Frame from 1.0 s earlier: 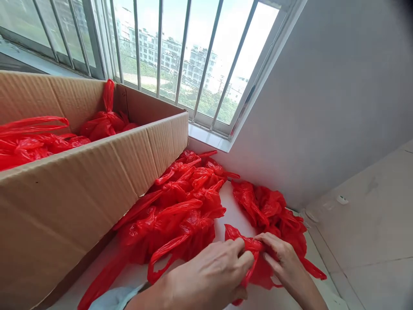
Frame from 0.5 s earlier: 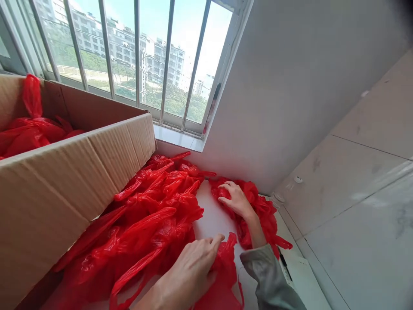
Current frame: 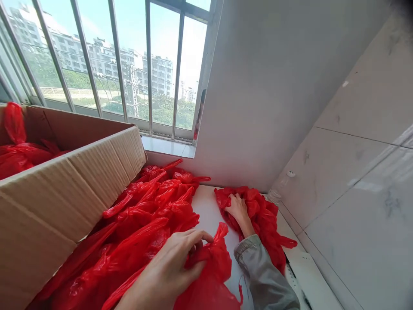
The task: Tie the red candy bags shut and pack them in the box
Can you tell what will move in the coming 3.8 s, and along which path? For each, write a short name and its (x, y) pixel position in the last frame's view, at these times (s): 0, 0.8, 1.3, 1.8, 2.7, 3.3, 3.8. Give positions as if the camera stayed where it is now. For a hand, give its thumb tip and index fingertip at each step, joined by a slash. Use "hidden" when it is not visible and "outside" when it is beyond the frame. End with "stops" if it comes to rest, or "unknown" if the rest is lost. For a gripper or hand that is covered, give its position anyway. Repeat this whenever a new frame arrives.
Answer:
small red candy bag: (210, 276) (216, 183) (215, 194) stops
red candy bag: (226, 203) (229, 211) (226, 223) (220, 247) (225, 257) (237, 278) (226, 303)
left hand: (196, 261)/(211, 247) (225, 170)/(221, 165) (243, 252)/(254, 233) (211, 272)/(222, 255) (217, 263)/(225, 260) (219, 261)/(214, 273) (206, 304)/(226, 269)
right hand: (226, 204)/(229, 198) (226, 216)/(229, 206) (222, 215)/(223, 209) (236, 264)/(225, 234) (231, 271)/(232, 254) (266, 266)/(258, 260) (248, 281)/(250, 271)

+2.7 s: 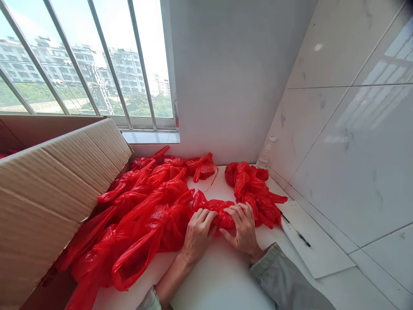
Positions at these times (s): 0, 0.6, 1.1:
red candy bag: (218, 214) (227, 223) (219, 241)
left hand: (212, 221)/(219, 218) (209, 214)/(206, 223) (202, 246)/(215, 218)
right hand: (225, 224)/(224, 211) (251, 211)/(244, 208) (238, 225)/(238, 217)

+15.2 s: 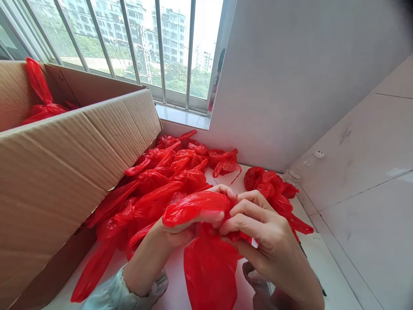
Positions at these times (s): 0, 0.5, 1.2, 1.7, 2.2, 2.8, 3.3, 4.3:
red candy bag: (210, 258) (223, 269) (214, 246) (221, 227) (223, 209) (232, 205) (230, 201) (216, 172)
left hand: (225, 216)/(231, 203) (239, 266)/(231, 267) (220, 210)/(218, 228) (203, 207)/(187, 233) unknown
right hand: (226, 229)/(222, 239) (234, 278)/(218, 190) (230, 190)/(222, 202) (261, 185)/(261, 198) (276, 177)/(276, 189) (273, 172)/(282, 188) (269, 174)/(272, 181) (229, 161)/(222, 156)

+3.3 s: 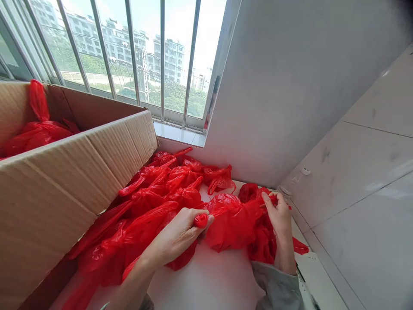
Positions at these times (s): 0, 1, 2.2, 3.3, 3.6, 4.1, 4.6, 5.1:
red candy bag: (229, 223) (214, 191) (223, 196) stops
red candy bag: hidden hidden (239, 259) (231, 274) (231, 264) (232, 265) (223, 275) (227, 259)
left hand: (213, 221)/(198, 234) (190, 217)/(189, 192) (211, 251)/(215, 240) (222, 273)/(227, 272) (211, 246)/(213, 251) (215, 254)/(219, 258) (208, 262)/(220, 269) (211, 269)/(217, 247)
right hand: (265, 193)/(268, 199) (227, 179)/(219, 174) (264, 256)/(236, 244) (249, 271)/(246, 269) (258, 262)/(256, 264) (256, 257)/(258, 263) (232, 274)/(232, 276) (241, 244)/(243, 244)

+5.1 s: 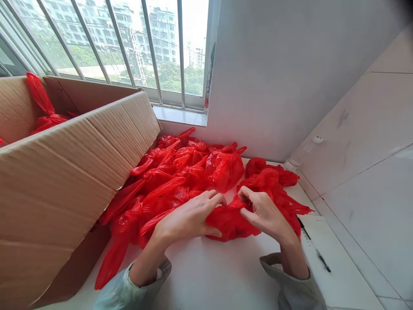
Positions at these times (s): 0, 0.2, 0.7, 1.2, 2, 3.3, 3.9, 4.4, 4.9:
red candy bag: (231, 220) (232, 218) (235, 212) (239, 217) (238, 224) (240, 223) (244, 225) (246, 217) (244, 217)
left hand: (217, 229)/(222, 212) (220, 211)/(218, 212) (205, 203)/(199, 208) (225, 214)/(224, 220) (209, 258)/(226, 267) (205, 256)/(224, 273) (206, 269)/(229, 275) (213, 244)/(232, 246) (208, 239)/(226, 225)
right hand: (244, 209)/(245, 208) (246, 203)/(249, 202) (258, 184)/(261, 193) (262, 187)/(266, 200) (304, 199)/(309, 192) (268, 227)/(267, 205) (274, 232)/(274, 188) (272, 214)/(283, 180) (269, 223)/(273, 186)

